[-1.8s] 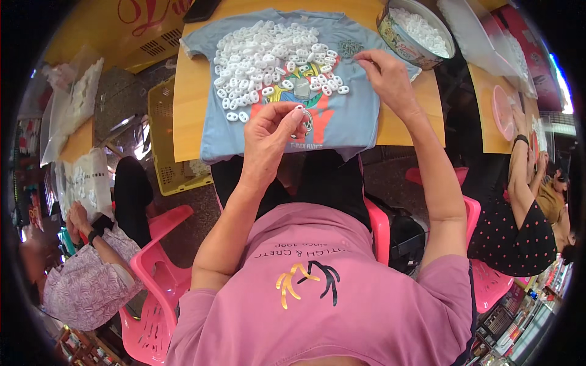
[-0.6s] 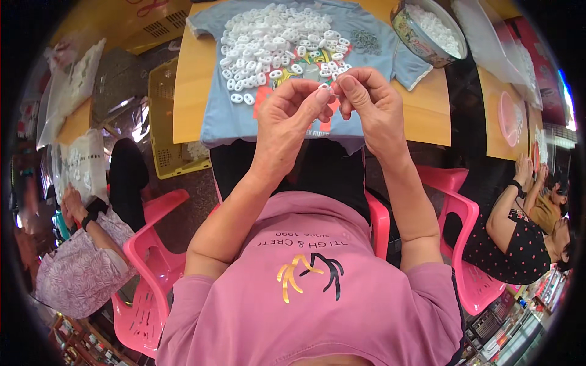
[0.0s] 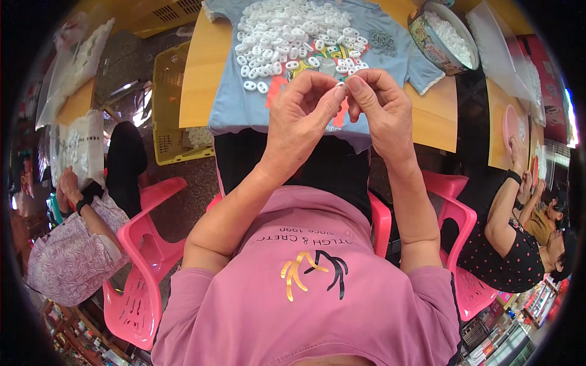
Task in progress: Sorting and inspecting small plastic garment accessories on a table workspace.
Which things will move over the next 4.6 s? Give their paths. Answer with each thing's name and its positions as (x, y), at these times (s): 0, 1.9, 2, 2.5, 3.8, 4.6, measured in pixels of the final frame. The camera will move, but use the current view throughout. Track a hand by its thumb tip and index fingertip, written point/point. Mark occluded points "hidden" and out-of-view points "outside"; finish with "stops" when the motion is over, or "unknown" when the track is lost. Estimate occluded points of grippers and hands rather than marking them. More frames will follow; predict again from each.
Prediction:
small white plastic cord-lock insert: (340, 84) (315, 113) (302, 107) (287, 97) (319, 87) (318, 91)
left hand: (343, 91)/(338, 89) (317, 119)/(314, 120) (301, 111)/(301, 113) (289, 102)/(287, 101) (316, 91)/(318, 87) (319, 94)/(318, 92)
right hand: (355, 82)/(348, 82) (325, 112)/(328, 113) (319, 102)/(320, 102) (313, 67)/(317, 58) (344, 85)/(340, 69) (334, 89)/(327, 72)

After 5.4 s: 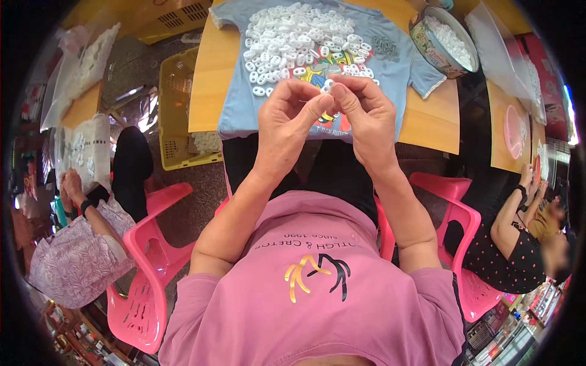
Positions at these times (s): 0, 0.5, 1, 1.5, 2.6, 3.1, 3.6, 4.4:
white oval two-hole cord-lock shell: (329, 85) (301, 117) (300, 120) (170, 137) hidden hidden hidden hidden
small white plastic cord-lock insert: hidden hidden hidden hidden hidden hidden (355, 94) (341, 107)
left hand: (327, 98)/(322, 95) (307, 128)/(323, 109) (301, 130)/(317, 114) (171, 138)/(173, 121) (161, 136)/(152, 129) (217, 107)/(209, 89) (342, 109)/(345, 90) (337, 107)/(336, 103)
right hand: (336, 90)/(333, 79) (318, 116)/(318, 75) (315, 122)/(314, 80) (386, 79)/(383, 73) (384, 64)/(383, 60) (364, 70)/(370, 63) (365, 97)/(358, 89) (378, 100)/(381, 97)

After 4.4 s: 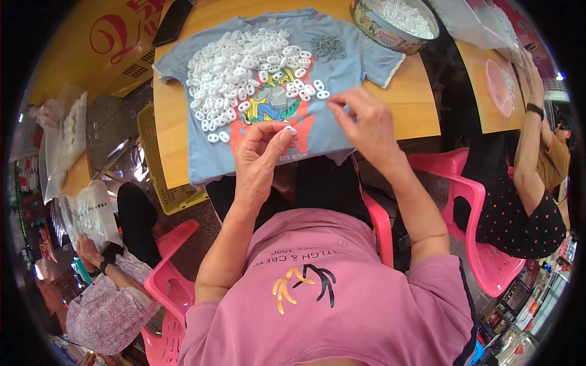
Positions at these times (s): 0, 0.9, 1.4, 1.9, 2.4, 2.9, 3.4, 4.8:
small white plastic cord-lock insert: (290, 130) (283, 125) (285, 119) (283, 124) (283, 124) (282, 128) (284, 139) (276, 146)
left hand: (286, 133)/(286, 127) (281, 130)/(279, 123) (283, 128)/(284, 121) (282, 131)/(284, 125) (283, 131)/(284, 125) (284, 133)/(283, 132) (282, 146)/(282, 142) (276, 152)/(276, 150)
right hand: (329, 109)/(332, 104) (345, 89)/(343, 82) (309, 110)/(300, 104) (302, 118)/(295, 116) (301, 120)/(294, 115) (293, 126)/(292, 126) (298, 138)/(299, 134) (305, 114)/(303, 110)

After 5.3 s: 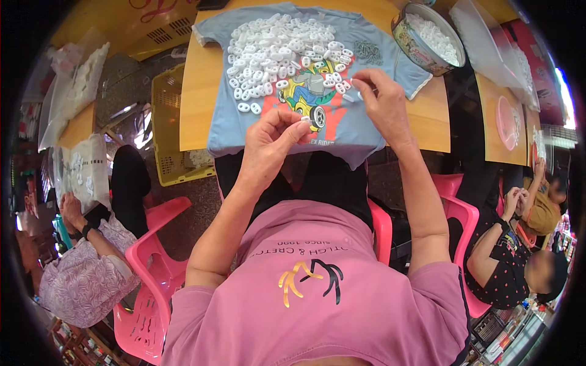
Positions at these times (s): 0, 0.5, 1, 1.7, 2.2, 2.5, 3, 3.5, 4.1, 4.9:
small white plastic cord-lock insert: (306, 119) (311, 116) (330, 115) (326, 112) (327, 111) (324, 112) (328, 114) stops
white oval two-hole cord-lock shell: (341, 88) (341, 90) (345, 99) (339, 111) (343, 106) (341, 107) (338, 111) (343, 113) (341, 113) (347, 113)
left hand: (304, 124)/(304, 121) (311, 121)/(309, 120) (330, 124)/(330, 115) (324, 119)/(323, 111) (327, 119)/(325, 112) stops
right hand: (357, 82)/(358, 76) (350, 98)/(352, 90) (357, 101)/(345, 88) (350, 111)/(350, 105) (358, 107)/(354, 107) (355, 110)/(352, 105) (350, 121)/(344, 105) (345, 122)/(343, 108) (351, 119)/(340, 106) (353, 115)/(350, 103)

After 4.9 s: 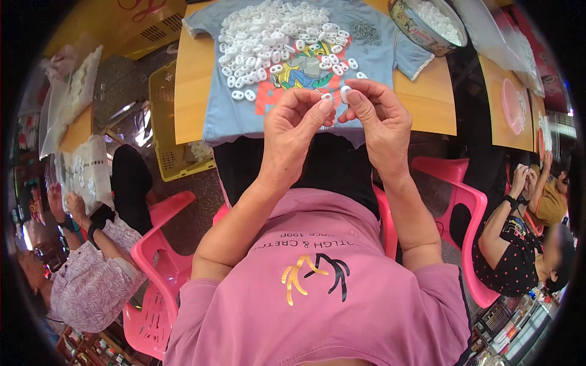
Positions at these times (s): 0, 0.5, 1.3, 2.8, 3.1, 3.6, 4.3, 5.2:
white oval two-hole cord-lock shell: (345, 94) (339, 94) (324, 91) (299, 142) (228, 141) hidden hidden hidden
left hand: (326, 102)/(324, 98) (327, 103)/(325, 101) (319, 100)/(318, 101) (307, 160)/(327, 137) (240, 147)/(244, 116) (173, 153)/(154, 143) (307, 111)/(314, 94) (329, 106)/(333, 96)
right hand: (351, 96)/(348, 83) (346, 97)/(344, 85) (330, 97)/(326, 87) (307, 144)/(308, 90) (316, 108)/(307, 85) (348, 66)/(349, 60) (345, 66)/(345, 58) (341, 97)/(335, 92)

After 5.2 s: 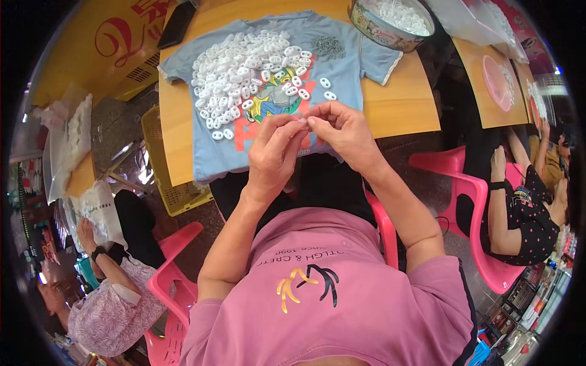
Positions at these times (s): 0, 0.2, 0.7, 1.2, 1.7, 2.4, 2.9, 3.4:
small white plastic cord-lock insert: (303, 119) (305, 121) (304, 117) (306, 120) (300, 115) (291, 109) (288, 113) (288, 113)
left hand: (301, 131)/(302, 122) (301, 129)/(299, 121) (302, 122)/(300, 116) (305, 124)/(303, 117) (300, 120)/(298, 115) (291, 115)/(289, 111) (286, 118)/(285, 114) (289, 118)/(286, 116)
right hand: (311, 120)/(306, 116) (311, 123)/(307, 118) (323, 100)/(324, 96) (336, 69)/(338, 64) (335, 67)/(332, 60) (306, 105)/(301, 105) (301, 109)/(298, 109) (297, 112)/(295, 113)

